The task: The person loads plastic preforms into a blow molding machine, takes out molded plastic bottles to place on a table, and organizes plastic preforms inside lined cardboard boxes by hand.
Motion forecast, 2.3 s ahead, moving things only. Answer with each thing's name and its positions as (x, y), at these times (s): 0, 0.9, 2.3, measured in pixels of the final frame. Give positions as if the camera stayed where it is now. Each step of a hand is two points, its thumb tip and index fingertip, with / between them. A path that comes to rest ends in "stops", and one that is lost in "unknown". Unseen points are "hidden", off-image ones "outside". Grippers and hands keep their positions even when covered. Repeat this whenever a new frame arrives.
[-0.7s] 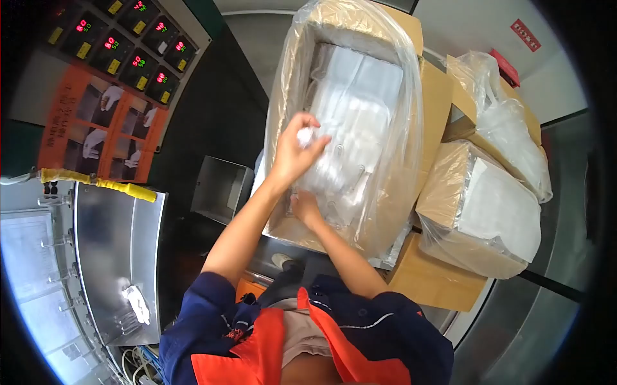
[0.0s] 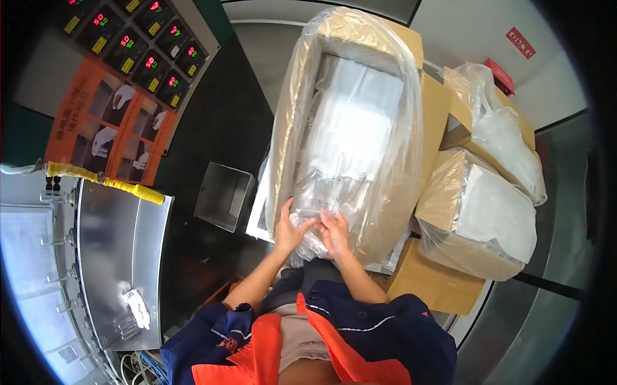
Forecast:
bunch of clear plastic preforms: (310, 234) (375, 193) hidden
large open cardboard box with plastic liner: (349, 140) (349, 140) (325, 133)
left hand: (310, 216)/(297, 205) (381, 157)/(381, 154) (378, 233)/(375, 225)
right hand: (323, 215)/(323, 211) (351, 202)/(367, 182) (365, 242)/(361, 232)

